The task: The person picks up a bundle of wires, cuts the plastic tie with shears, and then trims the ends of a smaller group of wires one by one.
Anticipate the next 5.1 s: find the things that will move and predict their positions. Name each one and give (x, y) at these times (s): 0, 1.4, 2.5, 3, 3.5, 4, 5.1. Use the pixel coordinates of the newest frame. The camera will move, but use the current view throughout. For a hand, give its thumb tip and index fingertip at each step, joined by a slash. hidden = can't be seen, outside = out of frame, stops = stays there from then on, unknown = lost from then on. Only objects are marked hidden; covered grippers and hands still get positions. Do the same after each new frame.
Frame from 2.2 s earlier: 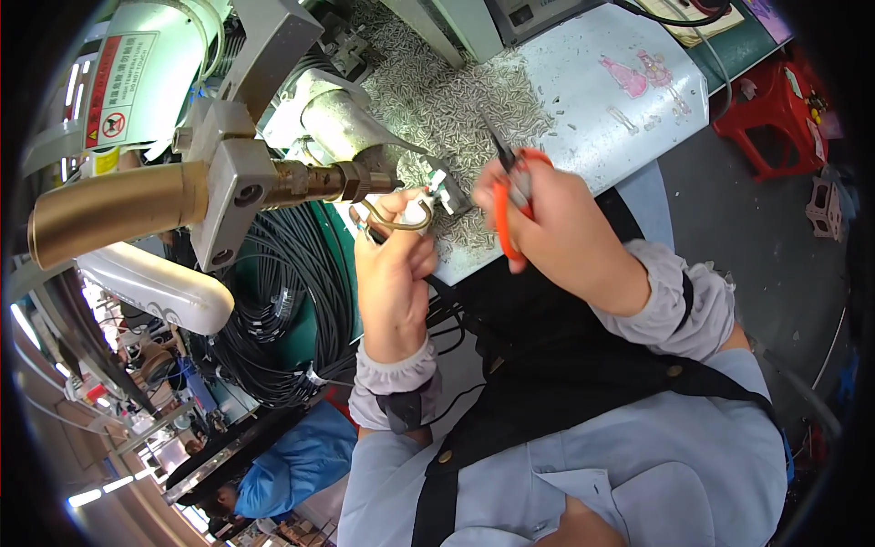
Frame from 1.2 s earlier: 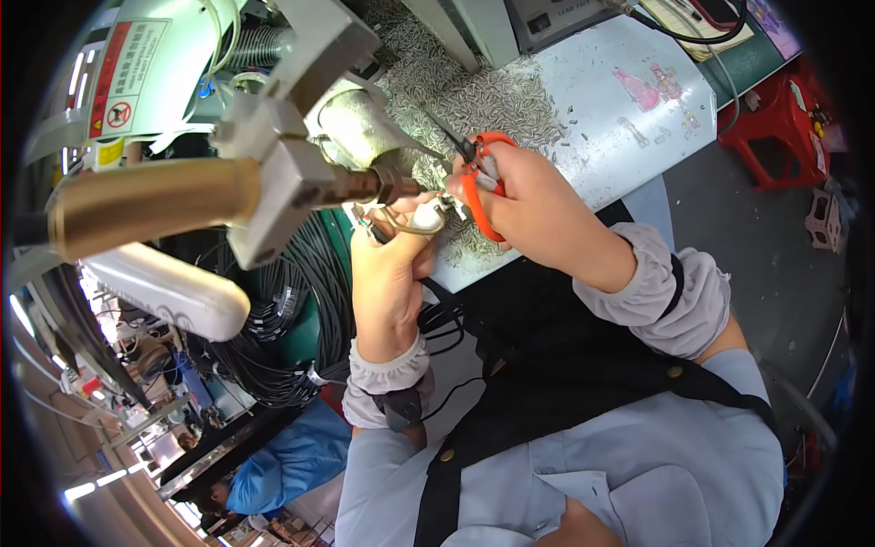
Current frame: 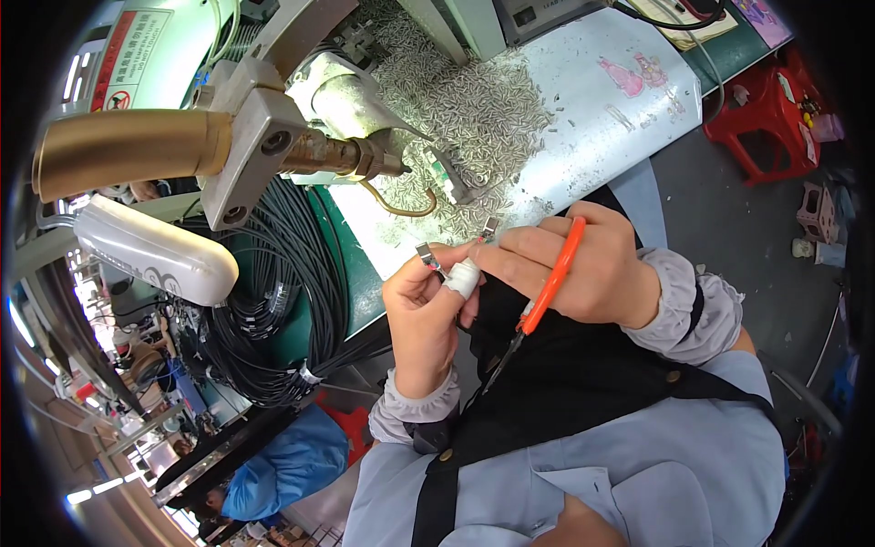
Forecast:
orange-handled shears: (539, 298) (548, 264) (474, 156) (466, 155) (540, 174) (544, 263) (539, 253)
bundle of black cables with metal connectors: (444, 280) (436, 297) (431, 271) (427, 266) (417, 273) (469, 269) (458, 278)
left hand: (465, 276)/(468, 251) (468, 276)/(451, 254) (414, 196)/(415, 188) (406, 200)/(416, 198) (426, 234)/(436, 218) (468, 281)/(469, 242) (469, 273)/(449, 241)
right hand: (520, 265)/(488, 239) (495, 273)/(514, 267) (451, 166)/(472, 175) (445, 167)/(457, 177) (502, 163)/(523, 144) (498, 242)/(497, 218) (497, 252)/(495, 244)

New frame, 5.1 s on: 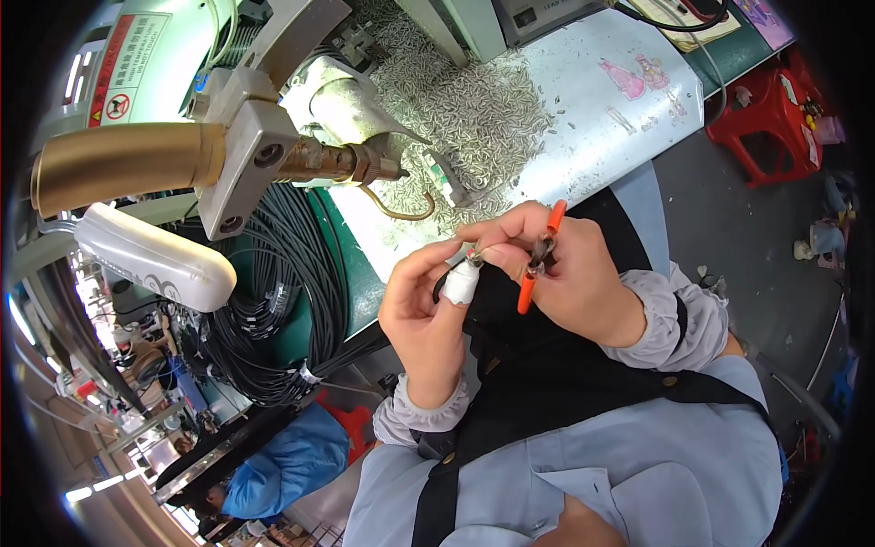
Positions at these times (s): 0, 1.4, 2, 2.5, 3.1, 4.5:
orange-handled shears: (540, 256) (532, 241) (465, 170) (471, 168) (563, 242) (329, 323)
bundle of black cables with metal connectors: (458, 280) (432, 285) (422, 268) (424, 272) (332, 342) (250, 301)
left hand: (469, 275)/(450, 243) (423, 222)/(422, 210) (409, 203)/(421, 195) (421, 208)/(426, 197) (378, 330)/(321, 319) (239, 358)/(250, 311)
right hand: (497, 254)/(495, 247) (494, 250)/(525, 252) (456, 181)/(470, 175) (460, 180)/(471, 178) (514, 235)/(525, 243) (332, 325)/(305, 315)

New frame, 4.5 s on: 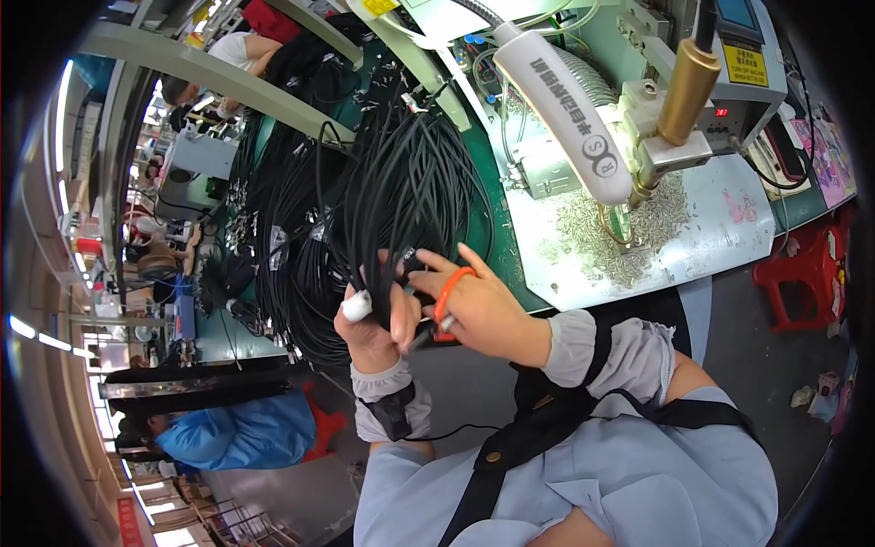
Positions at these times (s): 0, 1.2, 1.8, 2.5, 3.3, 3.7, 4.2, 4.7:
orange-handled shears: (443, 306) (450, 401) (531, 376) (592, 363) (636, 365) (724, 429) (736, 380) (760, 334)
bundle of black cables with metal connectors: (383, 246) (350, 393) (426, 375) (485, 358) (485, 364) (631, 358) (660, 339) (640, 324)
left hand: (347, 294)/(391, 253) (327, 375)/(327, 346) (482, 383)/(489, 350) (539, 359)/(542, 312) (549, 358)/(543, 340) (640, 336)/(650, 318) (648, 324)/(660, 301) (645, 328)/(655, 305)
right hand: (442, 311)/(424, 289) (446, 427)/(439, 407) (504, 388)/(499, 369) (543, 364)/(528, 351) (600, 364)/(591, 350) (686, 430)/(710, 369) (702, 365)/(701, 345) (714, 320)/(722, 275)

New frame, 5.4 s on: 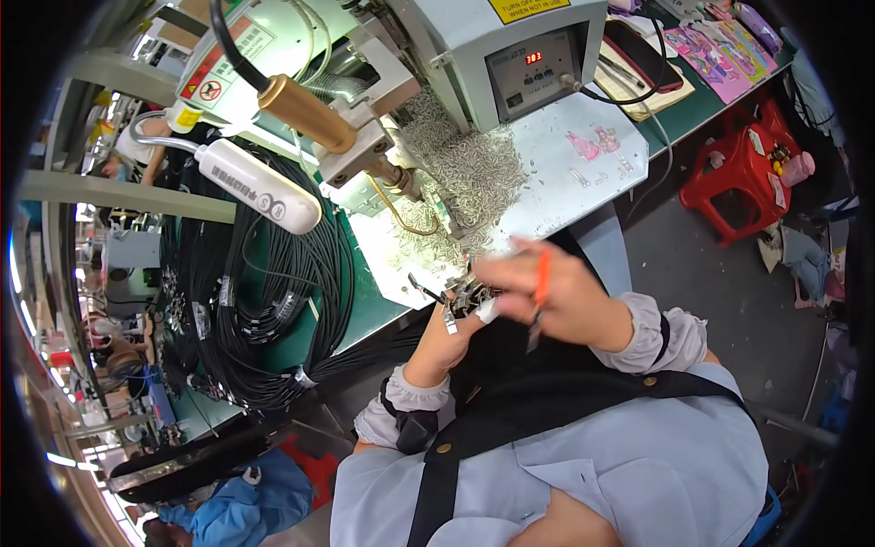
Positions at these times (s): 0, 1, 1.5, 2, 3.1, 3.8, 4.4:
orange-handled shears: (539, 293) (517, 346) (531, 343) (519, 275) (520, 299) (490, 311) (463, 204)
bundle of black cables with metal connectors: (462, 298) (475, 315) (469, 301) (437, 301) (419, 310) (403, 294) (413, 262)
left hand: (499, 307)/(497, 283) (502, 314)/(505, 300) (489, 301)/(488, 284) (469, 298)/(464, 275) (459, 305)/(444, 287) (434, 288)/(429, 277) (419, 224)/(423, 219)
right hand: (504, 307)/(493, 249) (479, 351)/(467, 312) (492, 331)/(478, 314) (484, 281)/(473, 272) (477, 295)/(469, 281) (471, 317)/(502, 314) (449, 213)/(455, 219)

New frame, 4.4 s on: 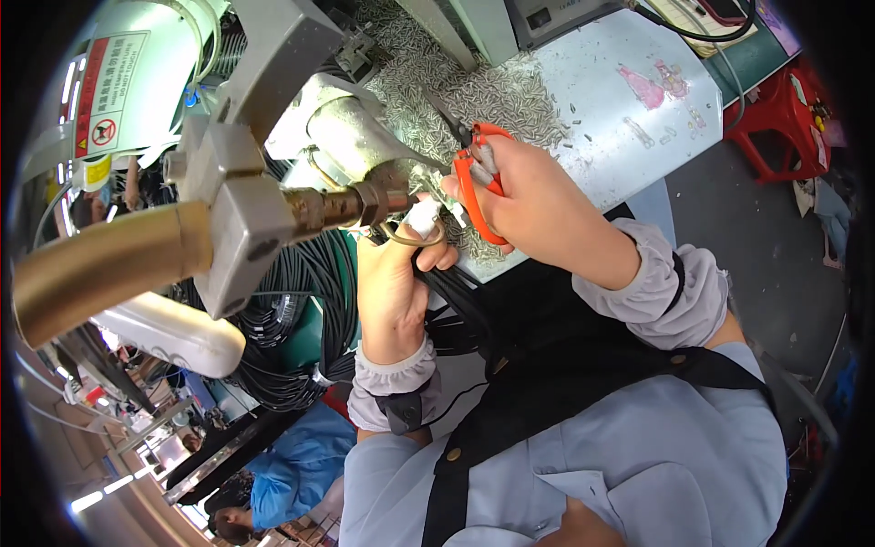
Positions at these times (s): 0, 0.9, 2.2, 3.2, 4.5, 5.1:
orange-handled shears: (476, 171) (525, 208) (533, 324) (518, 304) (479, 179) (530, 262)
bundle of black cables with metal connectors: (417, 260) (411, 285) (419, 322) (403, 318) (404, 257) (417, 309)
left hand: (417, 210)/(422, 197) (429, 255)/(435, 231) (466, 315)/(458, 286) (445, 301)/(437, 292) (421, 218)/(423, 207) (470, 316)/(461, 280)
right hand: (457, 187)/(467, 190) (486, 219)/(495, 212) (497, 296)/(489, 288) (503, 315)/(546, 307) (458, 186)/(474, 185) (507, 281)/(489, 254)

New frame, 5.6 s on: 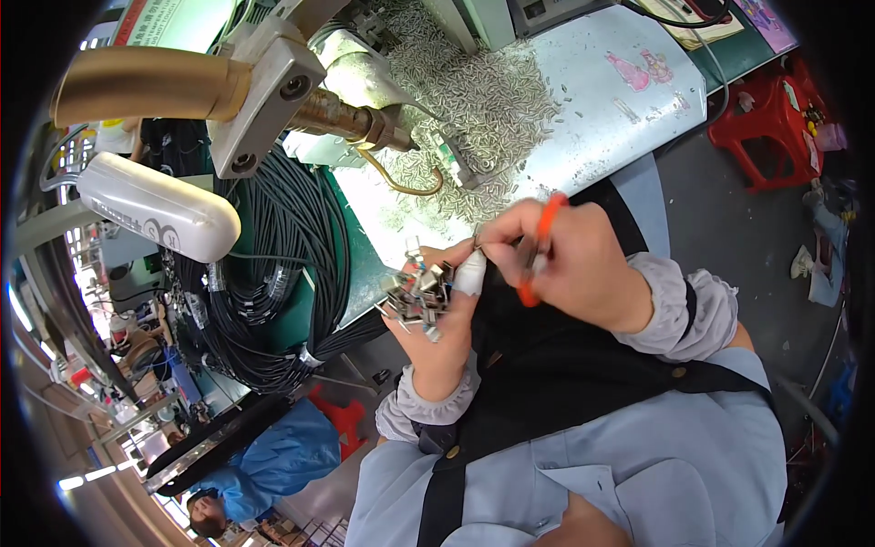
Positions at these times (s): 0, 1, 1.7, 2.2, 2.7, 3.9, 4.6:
orange-handled shears: (536, 249) (529, 229) (471, 148) (535, 150) (532, 241) (551, 245) (528, 265)
bundle of black cables with metal connectors: (421, 293) (402, 230) (412, 221) (392, 249) (415, 281) (411, 269) (395, 239)
left hand: (471, 267)/(455, 250) (431, 203)/(430, 189) (419, 179)/(422, 171) (436, 226)/(438, 210) (471, 274)/(469, 252) (466, 275)/(457, 254) (446, 236)/(439, 217)
right hand: (503, 263)/(493, 245) (490, 231)/(515, 227) (456, 156)/(469, 160) (514, 153)/(526, 152) (500, 223)/(503, 220) (499, 251)/(498, 243) (497, 265)/(524, 265)

